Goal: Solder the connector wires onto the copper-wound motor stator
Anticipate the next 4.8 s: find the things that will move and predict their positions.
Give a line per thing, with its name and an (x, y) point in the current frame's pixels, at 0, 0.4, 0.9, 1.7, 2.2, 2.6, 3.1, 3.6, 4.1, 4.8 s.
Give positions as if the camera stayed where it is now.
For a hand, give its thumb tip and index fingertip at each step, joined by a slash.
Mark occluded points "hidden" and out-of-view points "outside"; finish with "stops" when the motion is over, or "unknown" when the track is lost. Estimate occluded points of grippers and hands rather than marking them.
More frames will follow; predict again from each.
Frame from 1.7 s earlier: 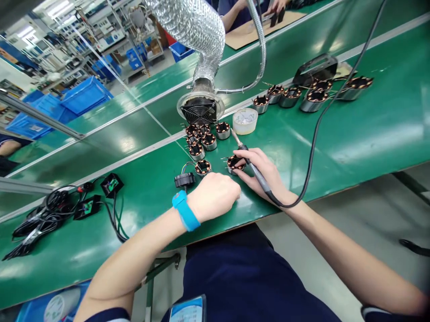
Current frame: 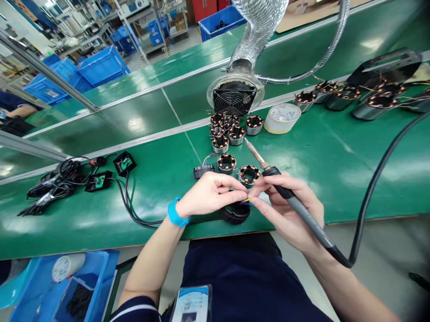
soldering iron: (292, 200) (294, 198) (282, 200) (269, 193) (269, 189) (269, 187) (271, 185) (266, 190) (264, 190) (308, 190)
round black motor cap with connector wires: (235, 210) (231, 218) (234, 210) (231, 207) (227, 202) (229, 203) (229, 198) (228, 197) (226, 193) (222, 186)
left hand: (250, 196)/(248, 196) (257, 216)/(252, 217) (250, 193)/(246, 194) (244, 190)/(242, 199) (240, 185)/(238, 190) (243, 189)/(239, 194) (242, 182)/(240, 187) (242, 184)/(241, 188) (237, 177)/(236, 181) (232, 169)/(230, 173)
right hand: (253, 200)/(264, 181) (253, 202)/(268, 184) (242, 196)/(260, 175) (241, 186)/(244, 172) (244, 181)/(245, 166) (243, 181)/(244, 168) (247, 181)/(243, 169) (250, 184)/(238, 173) (249, 179)/(238, 170) (272, 180)/(261, 176)

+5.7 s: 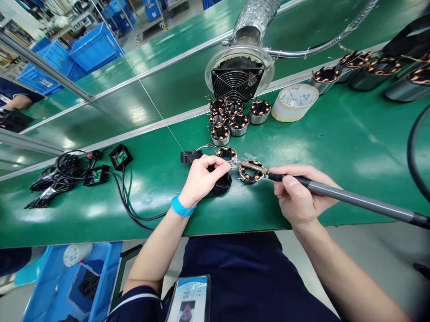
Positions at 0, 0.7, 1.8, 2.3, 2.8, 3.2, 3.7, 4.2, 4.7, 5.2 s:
soldering iron: (319, 189) (316, 189) (259, 185) (266, 188) (317, 210) (313, 210) (322, 207) (308, 202) (258, 191) (264, 197)
round black motor cap with connector wires: (220, 183) (221, 184) (223, 187) (222, 187) (222, 186) (222, 186) (222, 187) (222, 186) (222, 187) (225, 191)
left hand: (231, 165)/(229, 169) (232, 165)/(229, 170) (234, 173)/(235, 175) (233, 169)/(232, 177) (232, 168)/(232, 176) (233, 168)/(232, 176) (232, 168)/(232, 176) (233, 168)/(232, 176) (233, 169)/(234, 175) (240, 181)/(238, 183)
right hand: (280, 175)/(271, 169) (278, 174)/(269, 168) (243, 170)/(230, 154) (244, 172)/(238, 158) (283, 191)/(268, 188) (277, 191)/(264, 188) (288, 187)/(277, 182) (274, 177)/(266, 170) (240, 173)/(230, 160) (247, 178)/(240, 166)

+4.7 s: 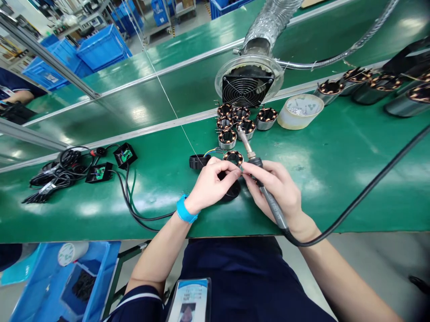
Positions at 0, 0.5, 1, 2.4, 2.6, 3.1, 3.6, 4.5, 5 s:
soldering iron: (268, 194) (274, 200) (270, 201) (332, 225) (327, 233) (319, 231) (334, 224) (280, 184) (290, 191)
copper-wound motor stator: (254, 177) (254, 176) (254, 178) (258, 176) (258, 176) (258, 176) (258, 176) (259, 177) (265, 183)
round black motor cap with connector wires: (230, 190) (232, 194) (231, 193) (232, 192) (232, 192) (232, 193) (231, 192) (226, 197) (226, 198)
left hand: (241, 172)/(241, 178) (248, 184)/(245, 186) (246, 178)/(244, 182) (246, 179)/(241, 185) (245, 178)/(241, 184) (244, 178)/(241, 184) (244, 178)/(241, 184) (238, 179)/(234, 186) (237, 157)/(239, 160)
right hand: (248, 176)/(243, 162) (255, 182)/(252, 169) (251, 181)/(248, 168) (304, 204)/(295, 195) (292, 209)/(280, 205) (285, 209)/(275, 203) (305, 202)/(296, 194) (251, 182)/(262, 158) (253, 191)/(268, 165)

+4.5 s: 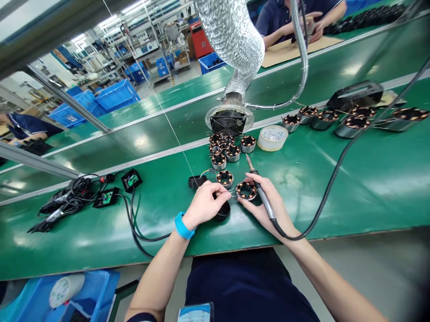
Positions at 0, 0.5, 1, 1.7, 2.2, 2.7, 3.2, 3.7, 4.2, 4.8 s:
soldering iron: (263, 196) (272, 202) (276, 204) (277, 204) (277, 202) (277, 203) (277, 202) (277, 202) (277, 202) (268, 206)
copper-wound motor stator: (247, 191) (252, 196) stops
left hand: (230, 194)/(228, 201) (225, 175)/(228, 177) (240, 194)/(234, 200) (248, 201)/(238, 205) (248, 204)/(230, 204) (262, 202)/(238, 207) (252, 204)/(244, 210) (245, 207)/(238, 206) (247, 208)/(237, 210) (238, 203)/(233, 208)
right hand: (241, 196)/(246, 175) (244, 204)/(252, 180) (249, 202)/(256, 181) (248, 201)/(256, 181) (249, 202)/(256, 181) (249, 201)/(256, 180) (249, 203)/(256, 180) (248, 203)/(256, 181) (247, 203)/(256, 181) (246, 202)/(248, 184)

